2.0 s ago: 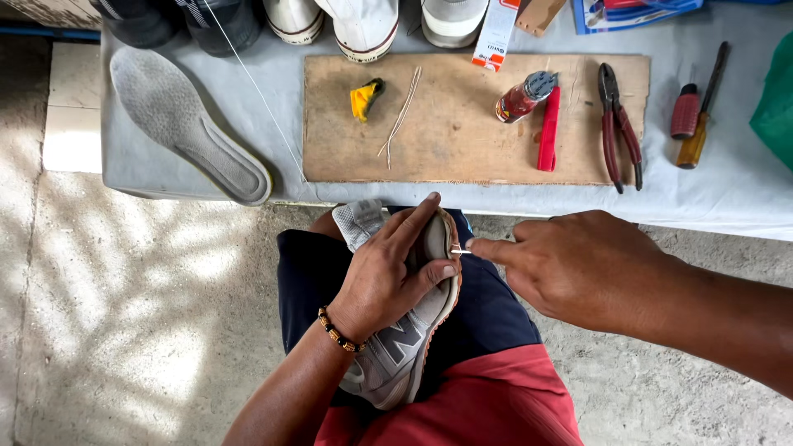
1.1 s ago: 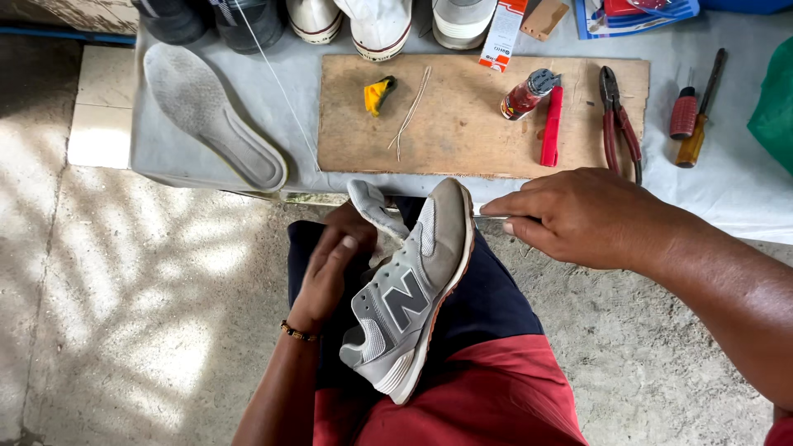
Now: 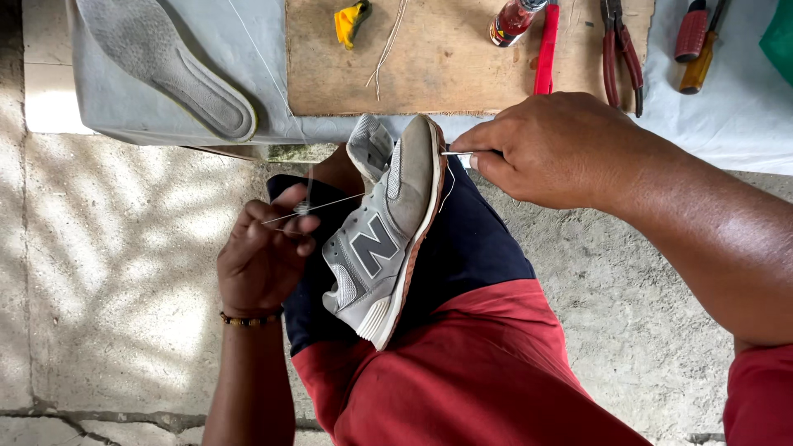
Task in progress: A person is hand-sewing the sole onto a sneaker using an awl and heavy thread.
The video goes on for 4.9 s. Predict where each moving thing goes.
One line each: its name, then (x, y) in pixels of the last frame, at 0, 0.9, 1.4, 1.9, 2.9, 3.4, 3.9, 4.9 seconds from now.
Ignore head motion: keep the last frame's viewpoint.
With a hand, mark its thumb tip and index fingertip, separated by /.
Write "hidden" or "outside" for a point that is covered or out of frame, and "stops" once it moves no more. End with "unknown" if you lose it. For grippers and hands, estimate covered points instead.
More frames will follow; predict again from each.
grey New Balance sneaker: (384, 235) (413, 252) (407, 249) (409, 245) (387, 234) (394, 235) (402, 234) (405, 236)
wooden-handled awl: (477, 152) (496, 185) (488, 179) (482, 179) (472, 178) (498, 167) stops
long white sewing thread: (307, 208) (331, 168) (344, 146) (341, 130) (313, 211) (332, 191) (305, 107) (309, 107)
left hand: (263, 229)/(270, 221) (416, 238)/(425, 228) (398, 240)/(401, 222) (402, 223)/(406, 223) (295, 223)/(307, 206) (323, 180)/(326, 154) (394, 175)/(405, 147) (408, 176)/(421, 152)
right hand: (478, 157)/(454, 149) (507, 191)/(488, 183) (505, 186)/(484, 174) (468, 191)/(546, 176) (427, 196)/(450, 188) (488, 162)/(474, 156) (491, 168)/(474, 160) (481, 167)/(464, 161)

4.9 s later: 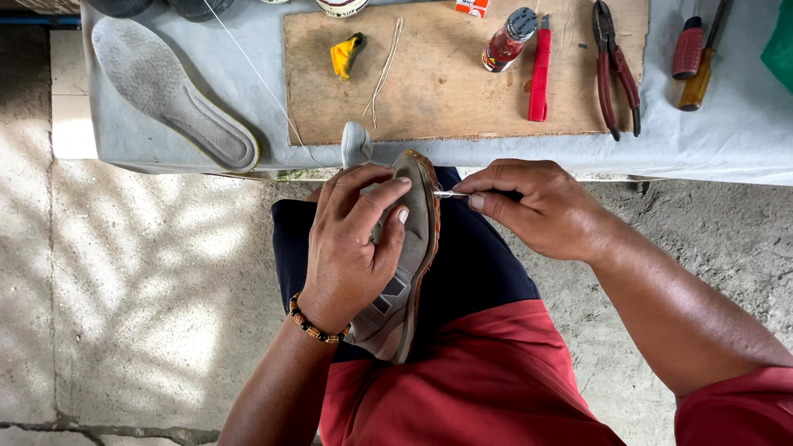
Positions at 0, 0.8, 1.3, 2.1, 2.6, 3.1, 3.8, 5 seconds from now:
grey New Balance sneaker: (399, 263) (401, 262) (401, 264) (393, 290) (400, 269) (400, 272) (387, 310) (394, 270)
wooden-handled awl: (486, 195) (490, 192) (473, 195) (498, 180) (469, 218) (463, 210) (535, 221) (481, 199)
long white sewing thread: (301, 142) (448, 193) (446, 196) (474, 235) (447, 200) (446, 195) (492, 234) (445, 190)
left hand: (398, 206)/(410, 183) (402, 207)/(414, 185) (404, 209)/(416, 184) (463, 219)/(465, 214) (423, 189)/(432, 180) (423, 191)/(431, 185) (474, 222)/(478, 220) (436, 178)/(437, 178)
right hand: (472, 193)/(455, 188) (494, 192)/(483, 186) (481, 193)/(472, 191) (505, 194)/(489, 177) (450, 227)/(459, 205) (444, 222)/(446, 202) (502, 235)/(504, 243) (508, 209)/(478, 189)

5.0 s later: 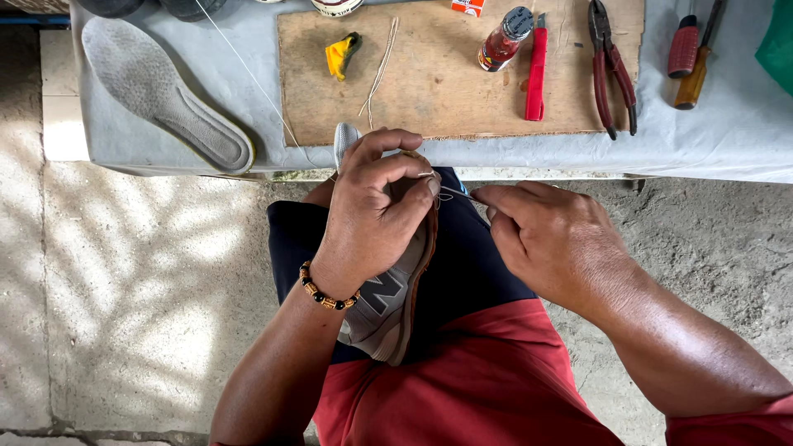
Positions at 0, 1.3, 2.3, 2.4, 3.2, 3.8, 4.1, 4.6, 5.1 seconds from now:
grey New Balance sneaker: (390, 273) (391, 274) (389, 273) (390, 272) (389, 273) (392, 264) (392, 264) (390, 261) (399, 258)
wooden-handled awl: (477, 201) (484, 180) (532, 197) (508, 194) (521, 215) hidden hidden hidden hidden
long white sewing thread: (441, 192) (449, 181) (448, 184) (466, 181) (464, 192) (459, 201) (457, 183) (325, 251) (337, 227)
left hand: (431, 180)/(433, 180) (439, 183)/(440, 182) (440, 180)/(440, 179) (440, 181)/(441, 180) (454, 227)/(445, 173) (350, 240)/(366, 260) (382, 236)/(373, 207) (251, 260)/(259, 285) (328, 235)/(314, 254)
right hand: (504, 210)/(475, 190) (509, 186)/(493, 175) (487, 202)/(487, 162) (468, 190)/(466, 157) (509, 183)/(499, 185) (440, 212)/(470, 203) (439, 212)/(466, 195) (438, 217)/(475, 200) (443, 218)/(498, 213)

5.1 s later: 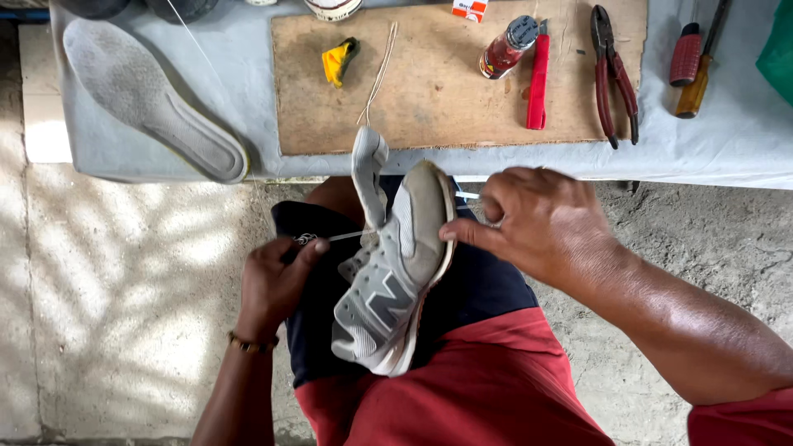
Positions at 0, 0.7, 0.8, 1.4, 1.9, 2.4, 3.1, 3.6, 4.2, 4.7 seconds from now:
grey New Balance sneaker: (396, 270) (393, 270) (393, 270) (353, 305) (382, 295) (375, 283) (398, 272) (387, 277) (387, 289) (392, 290)
wooden-handled awl: hidden hidden (532, 183) (473, 141) (447, 103) (409, 48) (436, 77) stops
red utility knife: (538, 79) (538, 79) (538, 79) (538, 79) (538, 79) (538, 79) (545, 76) (558, 161) (435, 273) (354, 313)
long white sewing thread: (332, 238) (319, 236) (332, 230) (246, 211) (243, 150) (281, 210) (360, 282) (288, 296) (291, 216) (292, 269)
left hand: (322, 245)/(307, 263) (312, 243)/(316, 244) (334, 251)/(344, 244) (327, 290)/(335, 271) (385, 290)/(356, 307) (428, 353)/(399, 347) (464, 345)/(413, 340) (410, 417)/(368, 332) (395, 383)/(385, 346) (374, 322)/(357, 298)
right hand: (441, 230)/(498, 224) (455, 226)/(470, 185) (482, 187)/(490, 162) (473, 157)/(462, 118) (436, 127)/(446, 76) (403, 82)/(411, 33) (526, 96)/(541, 73) (600, 163)/(570, 139) (480, 276)/(455, 245) (410, 311)/(382, 292)

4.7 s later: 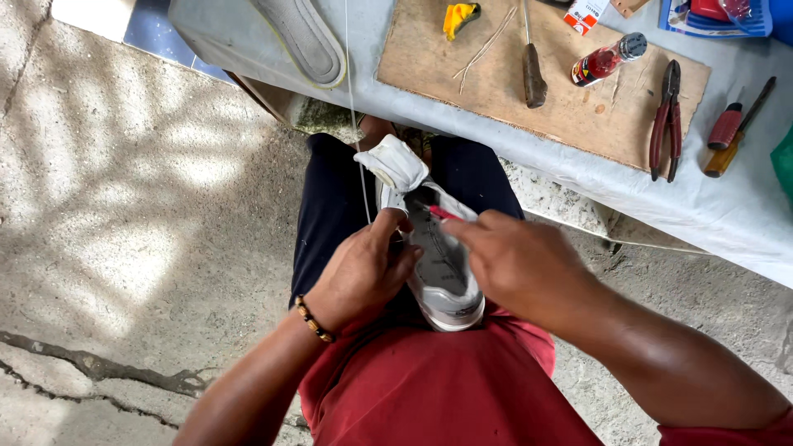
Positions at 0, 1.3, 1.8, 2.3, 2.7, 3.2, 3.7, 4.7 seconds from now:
red utility knife: (444, 216) hidden hidden hidden hidden hidden hidden (507, 211)
long white sewing thread: (362, 180) (329, 158) (339, 155) (332, 155) (332, 155) (334, 156) (338, 152) (390, 132)
left hand: (419, 254)/(411, 227) (371, 209)/(350, 218) (374, 211)/(359, 222) (367, 207)/(351, 219) (369, 206)/(351, 219) (369, 204)/(354, 218) (367, 198)/(355, 216) (456, 209)/(457, 191)
right hand: (473, 243)/(445, 223) (439, 228)/(434, 207) (446, 230)/(437, 212) (445, 231)/(432, 197) (444, 225)/(434, 201) (443, 226)/(437, 216) (449, 230)/(440, 217) (530, 239)/(507, 209)

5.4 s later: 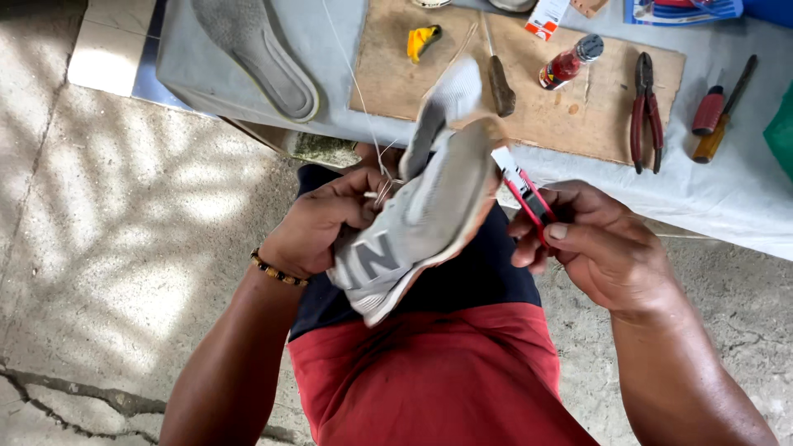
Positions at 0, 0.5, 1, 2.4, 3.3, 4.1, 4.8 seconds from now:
grey New Balance sneaker: (421, 217) (418, 254) (436, 260) (433, 256) (440, 247) (435, 247) (425, 247)
red utility knife: (527, 196) (486, 184) (511, 189) (489, 185) (561, 149) (614, 80) (609, 94)
long white sewing thread: (379, 167) (371, 142) (403, 154) (444, 148) (458, 143) (442, 143) (407, 142)
left hand: (366, 228)/(382, 202) (428, 173)/(418, 157) (474, 171)/(459, 161) (467, 153)/(461, 162) (477, 154)/(474, 166) (462, 160)/(461, 165) (431, 157)/(429, 148)
right hand: (552, 235)/(533, 211) (500, 209)/(487, 194) (521, 209)/(509, 212) (495, 201)/(490, 178) (529, 164)/(526, 166) (613, 92)/(620, 67) (515, 118)/(523, 109)

